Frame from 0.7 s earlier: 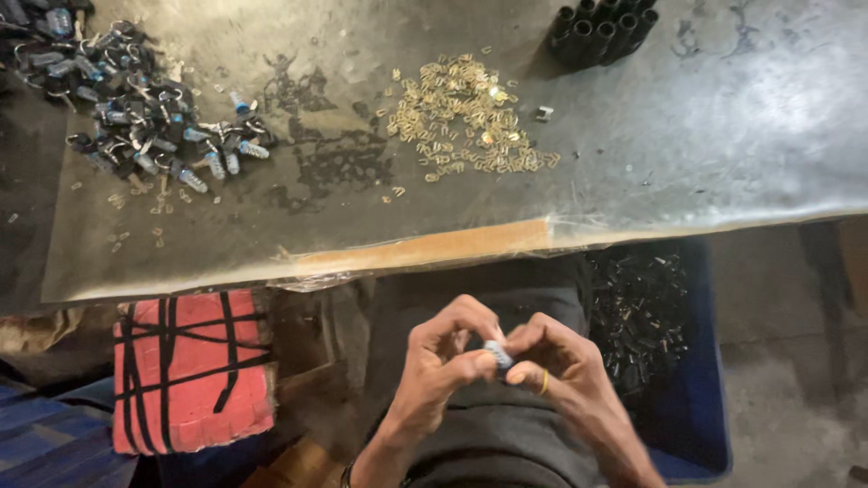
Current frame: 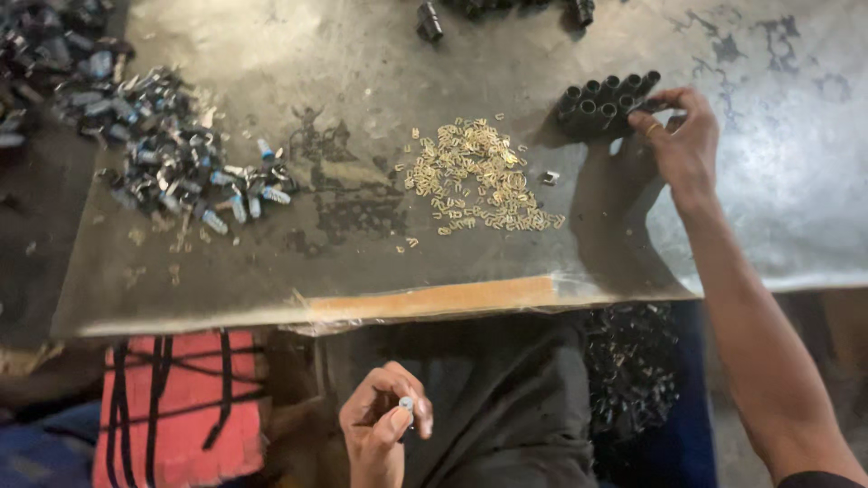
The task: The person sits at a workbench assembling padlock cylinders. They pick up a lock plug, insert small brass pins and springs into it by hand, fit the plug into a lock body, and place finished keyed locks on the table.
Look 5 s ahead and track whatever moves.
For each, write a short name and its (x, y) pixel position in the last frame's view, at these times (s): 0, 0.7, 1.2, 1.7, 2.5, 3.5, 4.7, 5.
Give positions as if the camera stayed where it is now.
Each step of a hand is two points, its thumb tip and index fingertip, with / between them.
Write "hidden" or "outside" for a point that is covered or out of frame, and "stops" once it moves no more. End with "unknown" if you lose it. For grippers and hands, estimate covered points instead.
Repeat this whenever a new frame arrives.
silver lock plug with black key: (406, 407) (485, 384) (508, 445) (542, 443) hidden hidden hidden hidden
black cylindrical lock body: (648, 113) (555, 392) (571, 470) (574, 445) hidden hidden hidden hidden
silver lock plug with black key: (267, 153) (267, 153) (267, 153) (267, 153) (267, 153) (393, 273) (513, 427) (505, 384)
small brass U-shaped clip: (411, 243) (411, 243) (411, 243) (411, 243) (411, 243) (411, 243) (423, 281) (426, 290)
left hand: (405, 404)/(407, 398) (463, 390)/(491, 370) (488, 442)/(497, 479) (526, 451)/(508, 455) (436, 281)/(446, 270) (396, 298)/(389, 276) (454, 337)/(435, 286) (441, 332)/(429, 289)
right hand: (634, 117)/(652, 98) (582, 415)/(570, 386) (596, 451)/(579, 447) (584, 429)/(578, 436) (659, 368)/(669, 373) (466, 381)/(455, 366) (528, 381)/(502, 397) (511, 386)/(484, 383)

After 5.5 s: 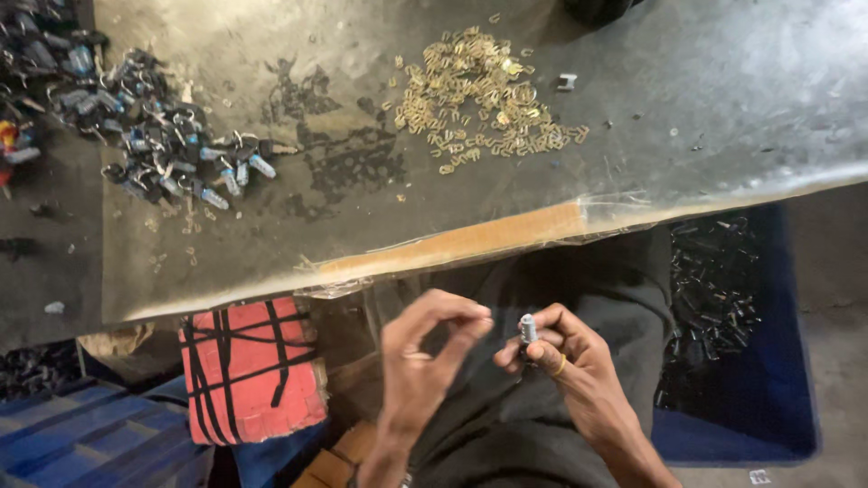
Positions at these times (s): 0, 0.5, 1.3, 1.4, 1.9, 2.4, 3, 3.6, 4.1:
silver lock plug with black key: (528, 333) (536, 341) (545, 352) (548, 349) (553, 355) (494, 362) (502, 319) (544, 340) (564, 348)
black cylindrical lock body: hidden hidden hidden hidden hidden outside (717, 193) (624, 347) (598, 354)
left hand: (483, 321)/(477, 304) (491, 314)/(494, 312) (529, 350)/(522, 339) (532, 347)/(525, 336) (547, 358)/(549, 336) (496, 358)/(493, 353) (498, 319)/(516, 309) (517, 341)/(522, 382) (552, 357)/(553, 389)
right hand: (530, 343)/(520, 329) (543, 353)/(535, 334) (563, 355)/(539, 356) (566, 355)/(543, 355) (570, 352)/(552, 350) outside (730, 200)/(723, 172) (652, 331)/(629, 326) (628, 337)/(613, 333)

